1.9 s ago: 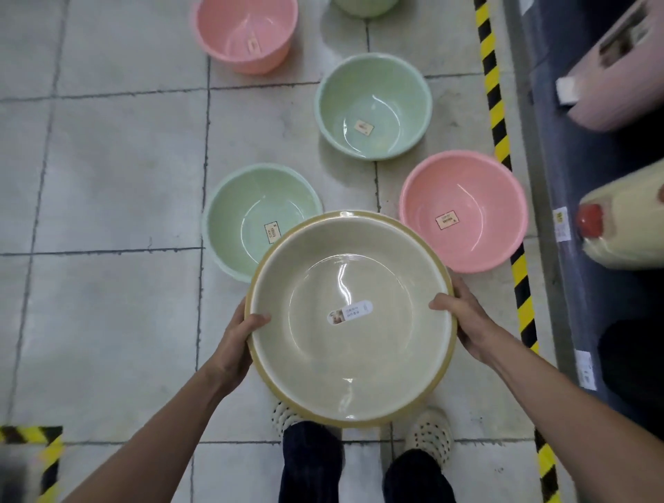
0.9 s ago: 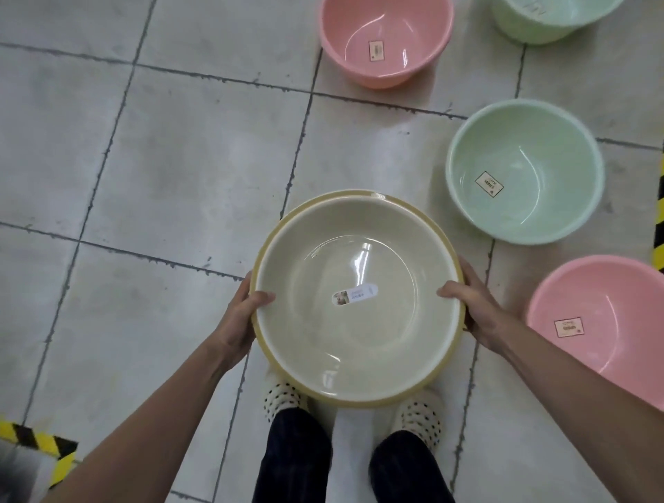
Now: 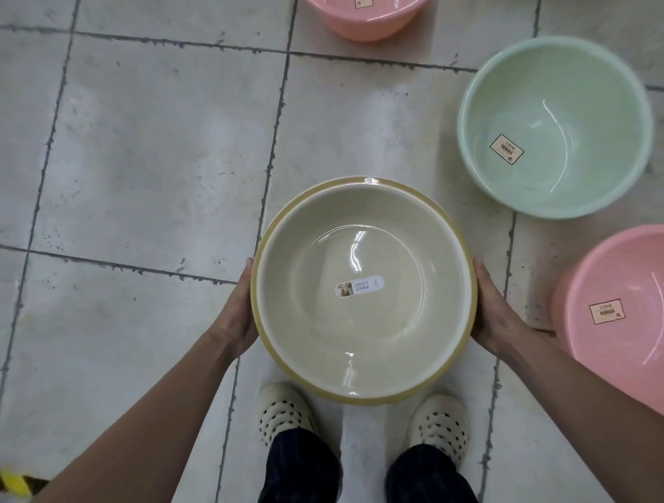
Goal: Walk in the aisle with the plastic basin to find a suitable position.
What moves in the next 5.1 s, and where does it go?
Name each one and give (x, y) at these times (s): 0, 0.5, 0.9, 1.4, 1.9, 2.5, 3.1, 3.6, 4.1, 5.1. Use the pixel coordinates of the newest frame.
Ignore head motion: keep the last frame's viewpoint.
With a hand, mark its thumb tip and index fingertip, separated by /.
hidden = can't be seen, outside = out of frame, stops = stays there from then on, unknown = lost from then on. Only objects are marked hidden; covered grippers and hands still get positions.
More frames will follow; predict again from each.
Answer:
beige yellow-rimmed basin stack: (364, 289) (379, 284) (565, 274) outside outside outside outside outside outside outside
left hand: (257, 257)/(288, 261) (254, 238)/(298, 248) (414, 127)/(418, 180) outside outside outside outside outside outside outside
right hand: (470, 257)/(434, 269) (507, 255)/(469, 265) outside outside outside outside outside outside outside outside

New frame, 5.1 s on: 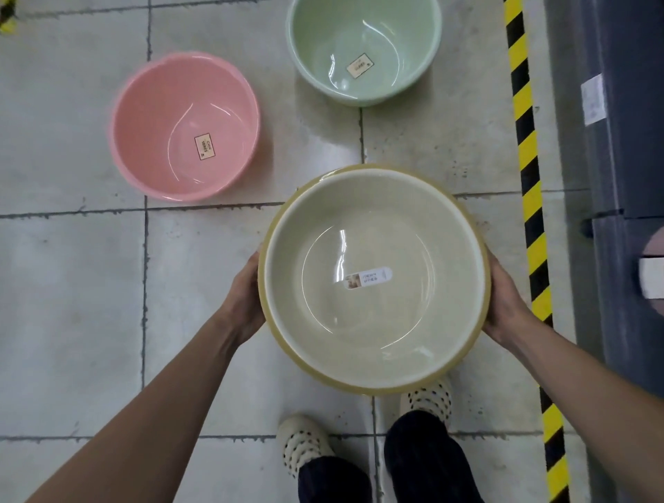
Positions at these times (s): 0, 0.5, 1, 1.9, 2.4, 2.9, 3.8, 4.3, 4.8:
beige yellow-rimmed basin stack: (375, 279) (369, 285) (369, 286) (111, 12) outside outside (133, 39) (152, 84) (156, 91)
left hand: (276, 249)/(296, 252) (278, 271)/(298, 273) (276, 271)/(289, 273) outside outside outside (36, 56)/(54, 48) (68, 84)/(98, 101) (93, 112)/(98, 104)
right hand: (471, 246)/(446, 251) (451, 243)/(430, 254) (461, 239)/(431, 255) outside outside outside outside (213, 13)/(206, 46) (215, 45)/(202, 46)

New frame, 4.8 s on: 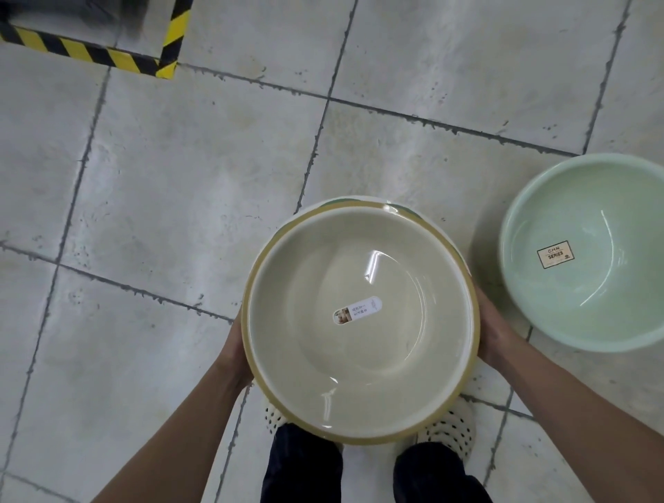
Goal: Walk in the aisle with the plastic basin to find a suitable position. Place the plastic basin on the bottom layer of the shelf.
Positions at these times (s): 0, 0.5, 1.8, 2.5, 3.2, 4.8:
beige yellow-rimmed basin stack: (360, 320) (453, 305) outside outside hidden outside
left hand: (276, 310)/(286, 307) (335, 264)/(343, 256) outside (628, 177)/(652, 189) unknown
right hand: (443, 278)/(433, 287) (619, 276)/(579, 274) outside outside unknown

